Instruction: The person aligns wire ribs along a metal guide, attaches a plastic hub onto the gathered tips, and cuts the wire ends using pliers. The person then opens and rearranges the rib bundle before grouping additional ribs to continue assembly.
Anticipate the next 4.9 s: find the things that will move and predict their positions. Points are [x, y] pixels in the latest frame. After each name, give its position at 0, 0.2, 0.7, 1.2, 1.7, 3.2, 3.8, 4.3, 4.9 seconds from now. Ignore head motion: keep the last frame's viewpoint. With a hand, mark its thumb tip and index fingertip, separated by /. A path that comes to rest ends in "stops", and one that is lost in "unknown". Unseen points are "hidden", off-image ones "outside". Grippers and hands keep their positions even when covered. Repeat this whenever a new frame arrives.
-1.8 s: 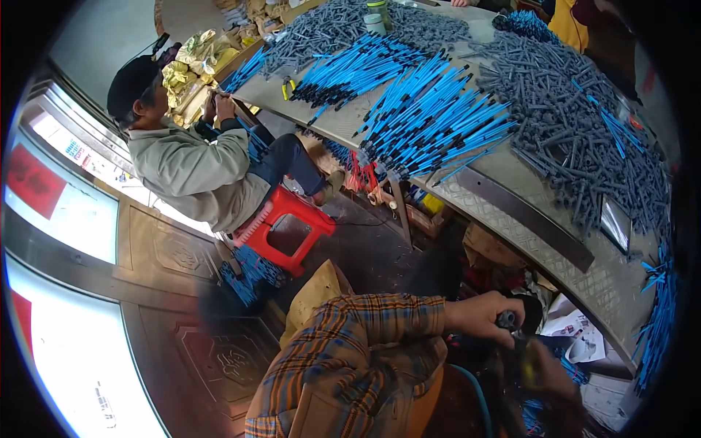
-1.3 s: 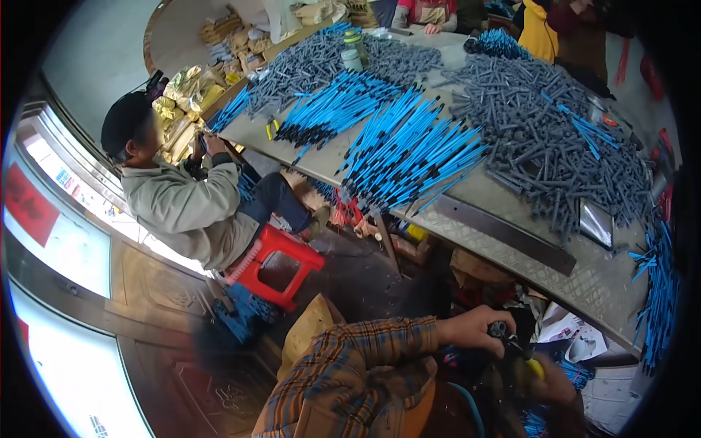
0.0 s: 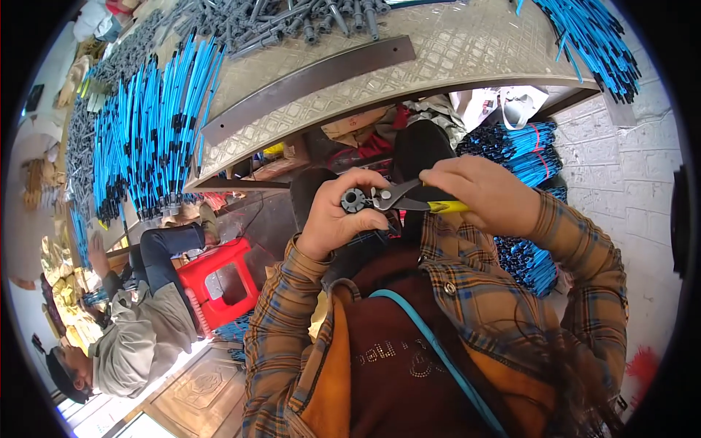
yellow-handled pliers: [418, 199] [427, 216] [438, 209] [430, 210] [424, 180] [416, 196] [403, 202] [403, 210] [416, 211]
bundle of blue ribs wired to a hub: [359, 205] [366, 208] [372, 208] [370, 209] [372, 200] [341, 210] [346, 208] [346, 206] [353, 200]
left hand: [389, 227]/[385, 190] [397, 233]/[393, 191] [403, 232]/[399, 198] [401, 223]/[396, 198] [396, 194]/[386, 175] [368, 211]/[357, 197] [371, 212]/[363, 196] [371, 224]/[362, 206] [384, 223]/[379, 193]
right hand: [453, 237]/[433, 209] [450, 230]/[442, 233] [463, 219]/[467, 228] [447, 225]/[447, 232] [442, 209]/[457, 192] [424, 219]/[410, 206] [428, 230]/[412, 217] [413, 233]/[406, 221] [442, 238]/[420, 208]

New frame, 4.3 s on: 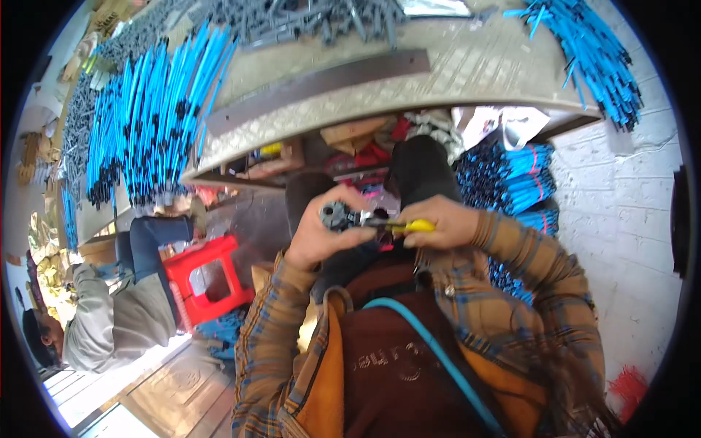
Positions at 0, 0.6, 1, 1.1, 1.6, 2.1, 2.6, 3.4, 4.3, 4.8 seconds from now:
yellow-handled pliers: [399, 224] [413, 227] [426, 217] [428, 198] [440, 221] [433, 236] [425, 239] [433, 225] [435, 222] [418, 207]
bundle of blue ribs wired to a hub: [344, 218] [351, 212] [364, 200] [366, 200] [378, 197] [374, 210] [366, 216] [365, 215] [370, 221] [364, 216]
left hand: [367, 237]/[360, 218] [382, 237]/[377, 207] [394, 228]/[393, 198] [397, 225]/[395, 196] [401, 216]/[401, 188] [392, 231]/[394, 199] [388, 244]/[386, 205] [388, 239]/[389, 204] [395, 227]/[385, 209] [375, 214]/[373, 180]
right hand: [406, 248]/[401, 236] [436, 255]/[415, 224] [446, 244]/[422, 213] [460, 231]/[444, 201] [452, 233]/[436, 213] [452, 251]/[427, 229] [448, 263]/[429, 266] [444, 236]/[443, 241] [434, 239]/[445, 238] [427, 231]/[441, 212]

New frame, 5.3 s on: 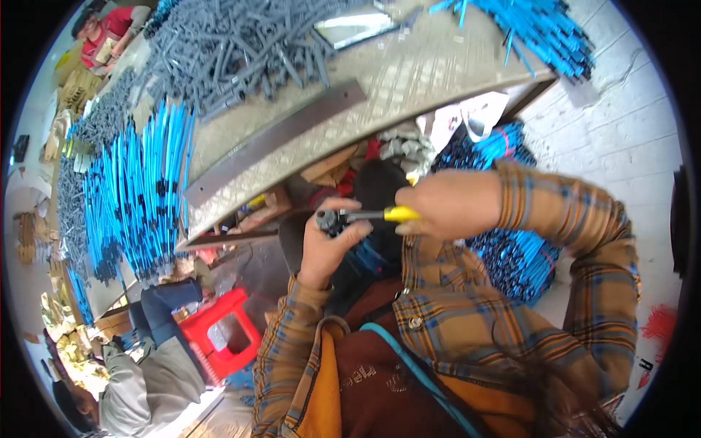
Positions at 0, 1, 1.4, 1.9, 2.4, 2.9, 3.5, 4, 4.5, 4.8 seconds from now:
yellow-handled pliers: [386, 215] [440, 67] stops
bundle of blue ribs wired to a hub: [350, 239] [264, 280] [332, 256] [341, 300] [338, 295] [348, 289] [359, 295] [372, 284] [368, 298] [358, 300]
gray plastic hub: hidden [216, 120] [216, 120] [216, 120] [216, 120] [216, 120] [216, 120] [224, 108] [306, 232] [344, 287]
left hand: [370, 228]/[359, 208] [199, 273]/[209, 262] [255, 244]/[273, 238] [313, 291]/[327, 298] [314, 285]/[331, 294] [328, 281]/[343, 281] [347, 288]/[359, 280] [227, 120]/[228, 113] [298, 231]/[302, 210] [342, 291]/[344, 276]
right hand: [408, 236]/[420, 214] [414, 217]/[402, 189] [336, 288]/[298, 253] [371, 309]/[338, 282] [365, 285]/[331, 247] [361, 298]/[341, 284] [370, 300]/[357, 292] [378, 289]/[374, 283] [381, 300]/[373, 291] [364, 307]/[361, 294]

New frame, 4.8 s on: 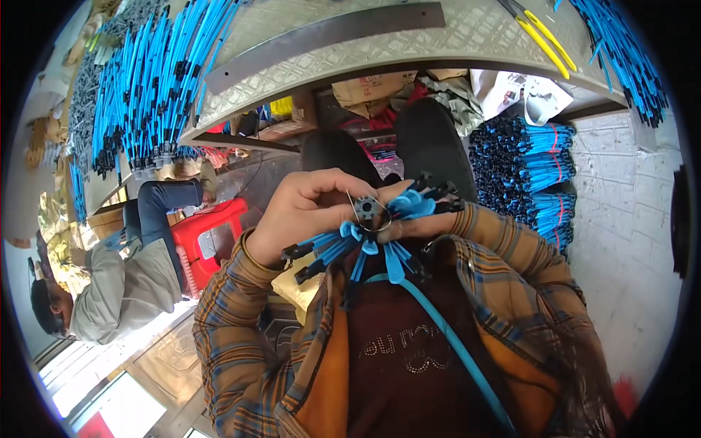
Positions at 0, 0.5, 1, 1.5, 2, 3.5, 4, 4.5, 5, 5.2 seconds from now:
bundle of blue ribs wired to a hub: [372, 232] [367, 238] [371, 244] [372, 239] [379, 236] [305, 151] [324, 173] [338, 178] [344, 169] [350, 164]
gray plastic hub: [367, 208] [366, 220] [370, 223] [374, 212] [373, 215] [305, 152] [309, 168] [326, 170] [325, 165] [334, 166]
left hand: [358, 214]/[366, 199] [355, 228]/[364, 213] [347, 236]/[367, 218] [370, 241]/[375, 200] [373, 246]/[368, 208] [329, 161]/[305, 135] [331, 182]/[332, 155] [351, 173]/[344, 159] [353, 177]/[344, 156] [360, 176]/[349, 156]
right hand: [376, 242]/[375, 227] [372, 249]/[365, 218] [373, 240]/[374, 224] [371, 238]/[371, 219] [382, 228]/[372, 215] [321, 183]/[321, 143] [365, 194]/[342, 155] [360, 177]/[351, 157] [374, 172]/[350, 160] [367, 171]/[365, 161]

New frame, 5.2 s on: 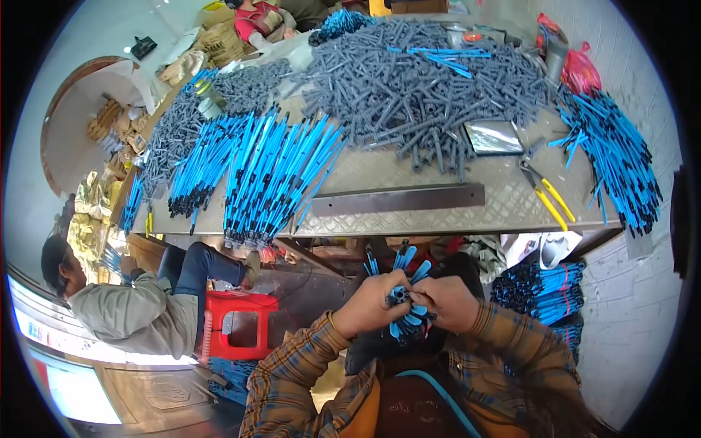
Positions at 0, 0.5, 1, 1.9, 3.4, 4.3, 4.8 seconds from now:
yellow-handled pliers: [543, 189] [543, 189] [545, 187] [446, 295] [439, 313] [440, 327] [424, 341]
bundle of blue ribs wired to a hub: [403, 296] [423, 294] [397, 289] [396, 299] [392, 304] [398, 311] [391, 315]
gray plastic hub: [398, 295] [416, 297] [393, 291] [391, 300] [389, 299] [395, 306] [390, 311]
left hand: [408, 305]/[404, 290] [426, 304]/[419, 291] [412, 303]/[404, 297] [413, 323]/[417, 293] [407, 318]/[413, 295] [410, 335]/[421, 306] [401, 337]/[417, 310]
right hand: [415, 302]/[414, 295] [455, 295]/[457, 294] [553, 205]/[559, 202] [471, 304]/[460, 285] [458, 347]/[437, 339] [462, 329]/[457, 343] [443, 344]/[442, 358]

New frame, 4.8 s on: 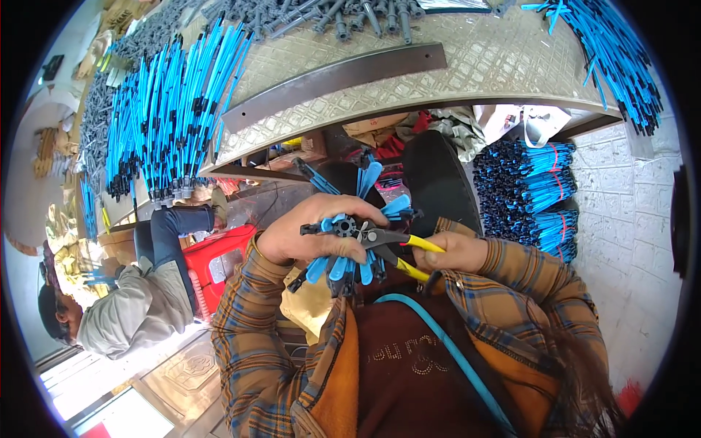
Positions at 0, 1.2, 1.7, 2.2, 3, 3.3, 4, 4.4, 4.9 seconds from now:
yellow-handled pliers: [403, 250] [531, 62] [542, 62] stops
bundle of blue ribs wired to a hub: [350, 230] [361, 194] [328, 212] [162, 89] [170, 102] hidden hidden hidden hidden
gray plastic hub: [346, 227] [356, 188] hidden hidden hidden hidden hidden hidden hidden
small bunch of loose blue ribs: hidden hidden hidden hidden hidden hidden [606, 37] outside [400, 42]
left hand: [367, 259]/[381, 217] [388, 220]/[387, 182] [268, 231]/[251, 148] [150, 221]/[148, 206] [161, 188]/[147, 193] [160, 205]/[148, 192] [277, 108]/[283, 102] [269, 7]/outside [279, 19]/[271, 1]
right hand: [425, 255]/[429, 268] [546, 89]/[547, 70] [356, 232]/[313, 188] [167, 91]/[181, 84] [192, 109]/[217, 78] [467, 6]/outside [624, 54]/[628, 64] [540, 34]/[543, 53] [496, 100]/[499, 96]

